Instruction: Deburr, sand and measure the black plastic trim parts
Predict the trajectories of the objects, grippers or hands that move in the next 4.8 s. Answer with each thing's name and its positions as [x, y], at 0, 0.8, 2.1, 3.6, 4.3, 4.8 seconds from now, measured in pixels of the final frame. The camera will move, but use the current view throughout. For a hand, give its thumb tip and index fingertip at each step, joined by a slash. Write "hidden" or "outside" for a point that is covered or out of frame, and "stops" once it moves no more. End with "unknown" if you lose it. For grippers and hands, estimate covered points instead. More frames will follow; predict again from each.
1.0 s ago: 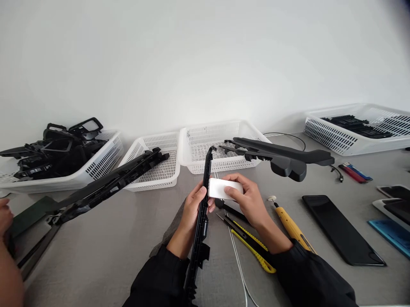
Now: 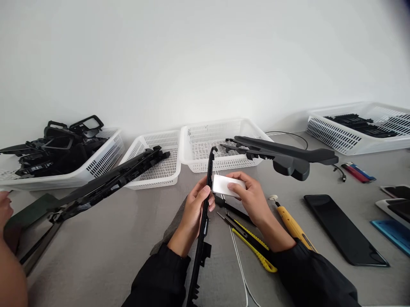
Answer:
white sanding block: [229, 186] [230, 186] [230, 184] [221, 193] stops
left hand: [209, 185]/[212, 177] [209, 185]/[214, 190] [206, 185]/[210, 173] [203, 181]/[213, 180] stops
right hand: [229, 184]/[227, 181] [230, 185]/[228, 182] [229, 183]/[228, 180] [219, 190]/[221, 189] stops

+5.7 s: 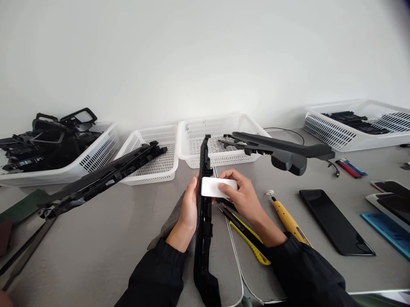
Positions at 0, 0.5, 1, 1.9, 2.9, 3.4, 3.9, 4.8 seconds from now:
white sanding block: [219, 188] [218, 189] [218, 191] [219, 194] [212, 208] stops
left hand: [200, 174]/[211, 173] [199, 173]/[210, 173] [196, 173]/[208, 173] [191, 172]/[203, 172] [185, 171]/[200, 172] stops
right hand: [219, 184]/[221, 183] [218, 185]/[219, 184] [217, 188]/[219, 185] [220, 191]/[220, 188] [208, 206]/[214, 202] [210, 207]/[215, 202] [210, 208]/[215, 203] [213, 206]/[215, 200]

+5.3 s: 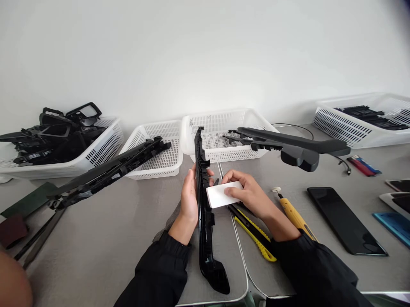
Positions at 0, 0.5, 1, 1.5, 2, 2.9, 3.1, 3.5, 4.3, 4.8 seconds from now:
long glossy black plastic trim part: [204, 201] [205, 196] [225, 158] [204, 148] [196, 144] [183, 152] [179, 154] [153, 177] [197, 230] [202, 230]
white sanding block: [224, 194] [211, 210] [224, 176] [221, 186] [217, 185] [224, 175] [227, 176] [228, 179] [232, 170] [231, 171]
left hand: [193, 167]/[206, 167] [190, 166]/[208, 166] [217, 175]/[227, 196] [207, 170]/[220, 173] [204, 172]/[212, 169] [214, 175]/[209, 161] [220, 180]/[211, 161] [224, 184]/[213, 176] [219, 179]/[222, 178] [224, 187]/[224, 177]
right hand: [222, 193]/[223, 189] [213, 204]/[211, 201] [229, 173]/[229, 171] [222, 183]/[228, 182] [220, 183]/[224, 183] [223, 186]/[219, 171] [228, 185]/[223, 169] [226, 185]/[222, 173] [230, 173]/[232, 166] [230, 175]/[234, 163]

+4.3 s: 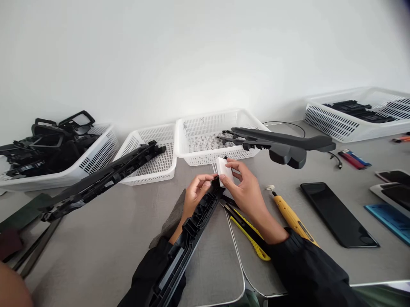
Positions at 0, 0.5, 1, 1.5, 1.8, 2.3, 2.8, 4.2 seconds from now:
long glossy black plastic trim part: [191, 234] [197, 233] [205, 234] [210, 237] [212, 235] [212, 233] [212, 234] [208, 230]
white sanding block: [224, 171] [225, 173] [222, 173] [218, 178] [215, 184] [221, 187] [221, 189] [222, 209]
left hand: [212, 181]/[215, 179] [218, 189]/[218, 178] [216, 183]/[216, 174] [212, 184]/[217, 183] [205, 179]/[210, 178] [204, 178]/[211, 176] [204, 178]/[211, 177] [197, 175]/[204, 175]
right hand: [222, 175]/[225, 167] [223, 176]/[228, 164] [224, 182]/[220, 164] [223, 188]/[217, 165] [220, 188]/[218, 164] [217, 178]/[218, 171] [216, 181]/[222, 174] [211, 201]/[216, 189]

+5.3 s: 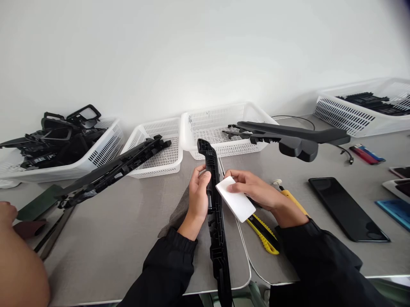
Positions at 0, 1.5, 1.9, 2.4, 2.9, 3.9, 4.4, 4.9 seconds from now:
long glossy black plastic trim part: [217, 223] [222, 235] [221, 237] [222, 237] [222, 238] [222, 237] [222, 236] [218, 233]
white sanding block: [235, 199] [232, 190] [231, 193] [234, 188] [231, 192] [234, 194] [236, 193] [229, 210]
left hand: [210, 170]/[210, 167] [216, 174]/[216, 172] [217, 177]/[216, 178] [218, 177]/[217, 178] [220, 177]/[219, 177] [217, 175]/[218, 173] [218, 175]/[217, 173] [206, 169]/[204, 169]
right hand: [225, 191]/[230, 187] [224, 176]/[227, 180] [224, 177]/[227, 182] [228, 174]/[233, 181] [226, 175]/[229, 182] [225, 179]/[225, 184] [225, 177]/[229, 182] [221, 201]/[230, 201]

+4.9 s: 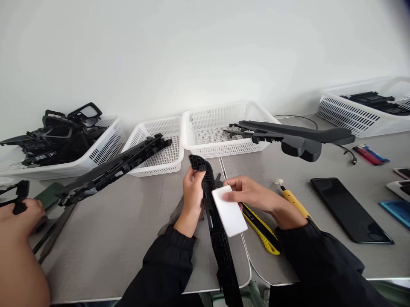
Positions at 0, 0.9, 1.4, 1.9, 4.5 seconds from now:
long glossy black plastic trim part: [218, 232] [225, 235] [225, 233] hidden [212, 217]
white sanding block: [229, 210] [227, 174] [227, 175] [229, 179] [228, 189]
left hand: [206, 168]/[204, 168] [213, 171]/[218, 165] [215, 168]/[219, 169] unknown
right hand: [221, 200]/[231, 201] [218, 180]/[221, 166] [218, 176]/[222, 169] [221, 173]/[221, 174] [218, 181]/[224, 187]

